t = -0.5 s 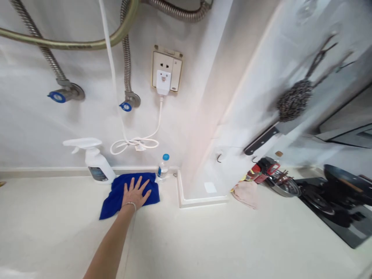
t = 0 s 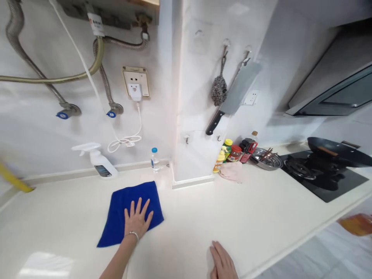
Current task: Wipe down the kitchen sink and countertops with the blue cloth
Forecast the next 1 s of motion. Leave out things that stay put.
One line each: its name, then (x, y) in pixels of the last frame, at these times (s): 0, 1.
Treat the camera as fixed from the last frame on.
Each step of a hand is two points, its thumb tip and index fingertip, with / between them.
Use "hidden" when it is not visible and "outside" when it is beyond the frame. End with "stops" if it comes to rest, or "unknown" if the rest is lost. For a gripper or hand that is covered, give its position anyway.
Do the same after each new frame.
blue cloth: (131, 212) (220, 231)
left hand: (150, 213)/(148, 200) (238, 239)/(236, 221)
right hand: (217, 268)/(211, 247) (256, 253)/(251, 233)

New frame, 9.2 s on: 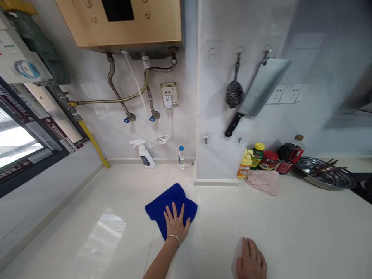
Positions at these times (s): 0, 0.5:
blue cloth: (171, 211) (204, 249)
left hand: (187, 218)/(182, 204) (216, 272)/(214, 248)

